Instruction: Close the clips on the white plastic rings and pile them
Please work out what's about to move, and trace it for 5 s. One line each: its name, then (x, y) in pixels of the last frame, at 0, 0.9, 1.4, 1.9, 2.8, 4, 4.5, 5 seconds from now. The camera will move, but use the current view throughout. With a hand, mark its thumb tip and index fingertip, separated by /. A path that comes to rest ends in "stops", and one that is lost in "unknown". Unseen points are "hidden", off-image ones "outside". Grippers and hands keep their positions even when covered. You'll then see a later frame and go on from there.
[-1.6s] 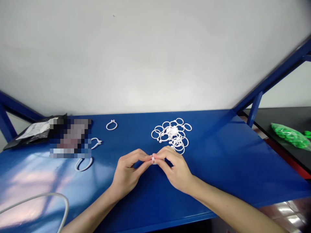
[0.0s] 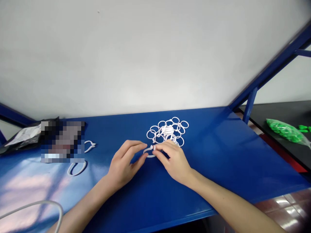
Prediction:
white plastic clip ring: (88, 146) (88, 146) (88, 146) (106, 150) (144, 159) (178, 132) hidden hidden
white plastic clip ring: (77, 168) (77, 168) (77, 168) (77, 168) (77, 168) hidden (132, 157) (145, 159)
left hand: (145, 151)/(147, 149) (148, 157)/(150, 158) (145, 153)/(145, 150) (106, 142)/(103, 138) (145, 158)/(145, 159) (95, 158)/(93, 157) (132, 157)/(130, 158) (144, 154)/(143, 156)
right hand: (154, 150)/(152, 152) (151, 157)/(149, 159) (152, 154)/(150, 154) (160, 141)/(156, 139) (147, 160)/(147, 158) (176, 128)/(173, 128) (163, 143)/(157, 138) (149, 157)/(148, 159)

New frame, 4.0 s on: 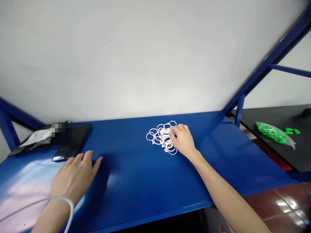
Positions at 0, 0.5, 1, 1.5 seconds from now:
white plastic clip ring: hidden (134, 153) (145, 156) (146, 159)
left hand: (101, 157)/(98, 156) (134, 154)/(132, 156) (144, 152)/(143, 155) (145, 158)/(146, 160)
right hand: (173, 131)/(170, 131) (160, 142)/(156, 138) (148, 155)/(147, 157) (148, 158)/(147, 160)

